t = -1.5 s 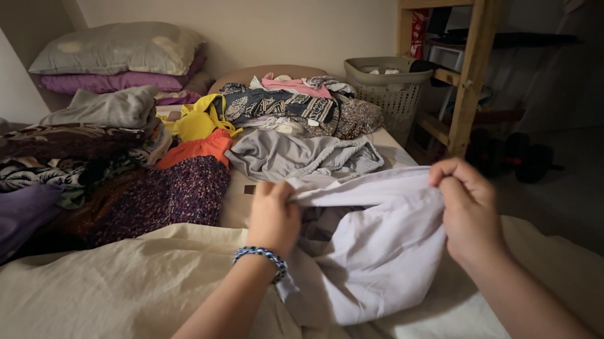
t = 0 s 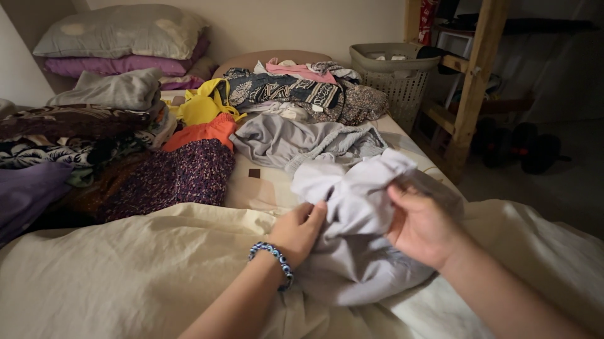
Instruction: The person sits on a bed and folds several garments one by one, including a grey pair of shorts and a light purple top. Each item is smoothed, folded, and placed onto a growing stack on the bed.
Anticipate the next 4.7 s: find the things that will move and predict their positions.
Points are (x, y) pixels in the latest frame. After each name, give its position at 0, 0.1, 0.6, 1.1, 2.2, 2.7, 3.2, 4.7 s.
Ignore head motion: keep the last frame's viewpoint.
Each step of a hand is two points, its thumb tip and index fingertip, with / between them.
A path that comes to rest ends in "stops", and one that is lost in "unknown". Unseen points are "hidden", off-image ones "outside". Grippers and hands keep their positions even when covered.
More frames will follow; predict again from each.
light purple garment: (363, 226) (367, 227) (368, 224) (364, 225) (366, 225) (368, 221) (380, 221) (377, 249)
left hand: (324, 203)/(317, 215) (327, 203)/(329, 216) (303, 181)/(298, 178) (327, 188)/(309, 148) (319, 186)/(320, 172) (305, 154)/(307, 134) (320, 132)/(317, 130) (359, 179)/(318, 158)
right hand: (392, 184)/(378, 178) (402, 176)/(386, 169) (407, 173)/(411, 153) (393, 184)/(388, 165) (397, 179)/(398, 164) (398, 153)/(406, 146) (427, 123)/(427, 125) (372, 185)/(408, 185)

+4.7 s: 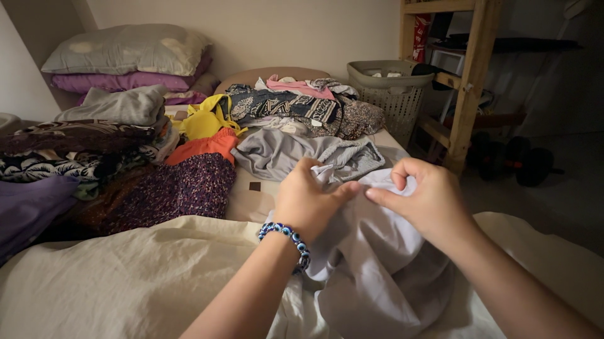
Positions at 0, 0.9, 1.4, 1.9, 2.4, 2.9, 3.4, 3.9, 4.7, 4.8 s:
light purple garment: (377, 254) (374, 250) (378, 255) (376, 251) (376, 248) (390, 216) (403, 176) (383, 197) (414, 193) (407, 193)
left hand: (360, 188)/(320, 168) (359, 175)/(351, 173) (350, 197)/(355, 184) (353, 185)/(351, 177) (355, 189)/(343, 180) (352, 215)/(336, 223) (348, 228)/(341, 201) (419, 264)/(407, 245) (419, 225)/(424, 213) (466, 256)/(467, 251)
right hand: (372, 193)/(405, 194) (384, 190)/(368, 177) (370, 194)/(370, 183) (375, 190)/(376, 177) (387, 177)/(380, 161) (425, 145)/(416, 134) (439, 86)/(441, 77) (406, 111)/(408, 102) (411, 97)/(415, 86) (412, 97)/(417, 87)

